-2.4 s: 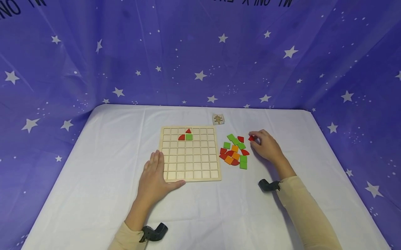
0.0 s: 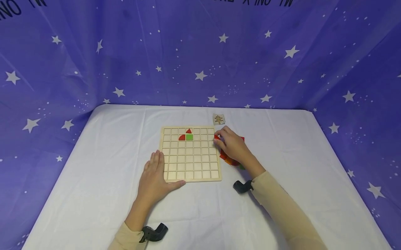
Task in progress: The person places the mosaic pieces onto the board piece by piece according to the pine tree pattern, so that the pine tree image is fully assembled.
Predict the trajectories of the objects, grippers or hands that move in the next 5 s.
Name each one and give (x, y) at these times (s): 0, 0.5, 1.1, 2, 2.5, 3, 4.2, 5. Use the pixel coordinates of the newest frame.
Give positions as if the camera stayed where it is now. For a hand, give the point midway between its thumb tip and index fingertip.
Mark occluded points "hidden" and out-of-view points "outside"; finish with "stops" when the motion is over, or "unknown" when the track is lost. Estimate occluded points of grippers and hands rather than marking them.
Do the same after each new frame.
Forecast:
red quarter-circle mosaic piece: (217, 138) (200, 137) (198, 137) stops
right hand: (213, 139) (196, 139) (193, 139) (192, 138) (192, 138) (192, 138) (221, 138) (241, 139)

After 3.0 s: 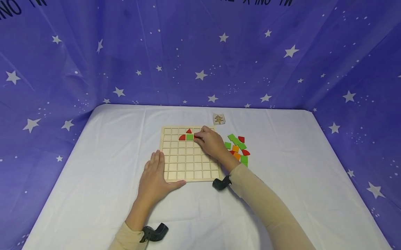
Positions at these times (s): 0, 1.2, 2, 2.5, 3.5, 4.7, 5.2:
red quarter-circle mosaic piece: (242, 140) hidden (243, 138) (244, 138) (247, 138) (233, 134) (206, 138)
right hand: (192, 138) (221, 137) (241, 139) (245, 137) (245, 139) (233, 135) (204, 139)

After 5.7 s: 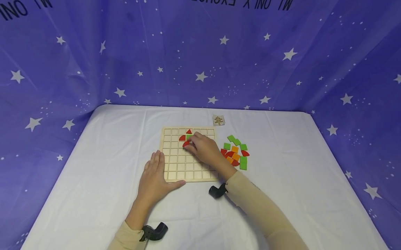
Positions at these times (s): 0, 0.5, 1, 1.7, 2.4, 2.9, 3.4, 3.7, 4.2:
red quarter-circle mosaic piece: (186, 144) (177, 145) stops
right hand: (185, 146) (175, 147) (173, 146) (172, 146) (173, 147) (181, 144) (218, 137) (231, 137) (231, 138)

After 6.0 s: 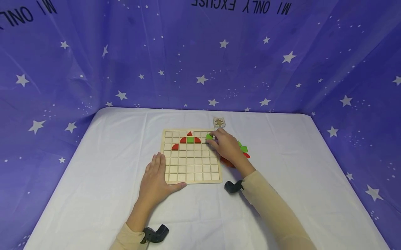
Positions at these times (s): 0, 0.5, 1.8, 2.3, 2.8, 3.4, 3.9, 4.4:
green square mosaic piece: (209, 138) (186, 144) (182, 146) stops
right hand: (207, 139) (184, 146) (180, 148) (180, 148) (180, 150) (185, 148) (209, 149) (231, 152)

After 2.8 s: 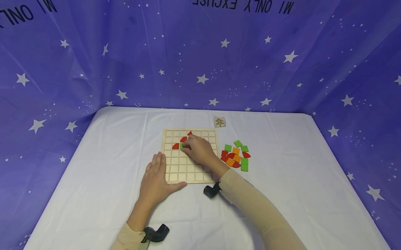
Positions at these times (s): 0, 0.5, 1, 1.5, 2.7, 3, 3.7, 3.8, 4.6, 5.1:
right hand: (180, 149) (185, 148) (210, 148) (232, 152) (230, 165) stops

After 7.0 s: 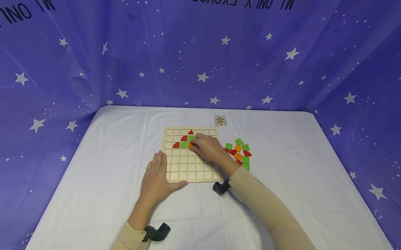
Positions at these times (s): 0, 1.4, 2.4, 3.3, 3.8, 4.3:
right hand: (189, 148) (189, 147) (189, 147) (203, 144) (226, 145) (227, 145)

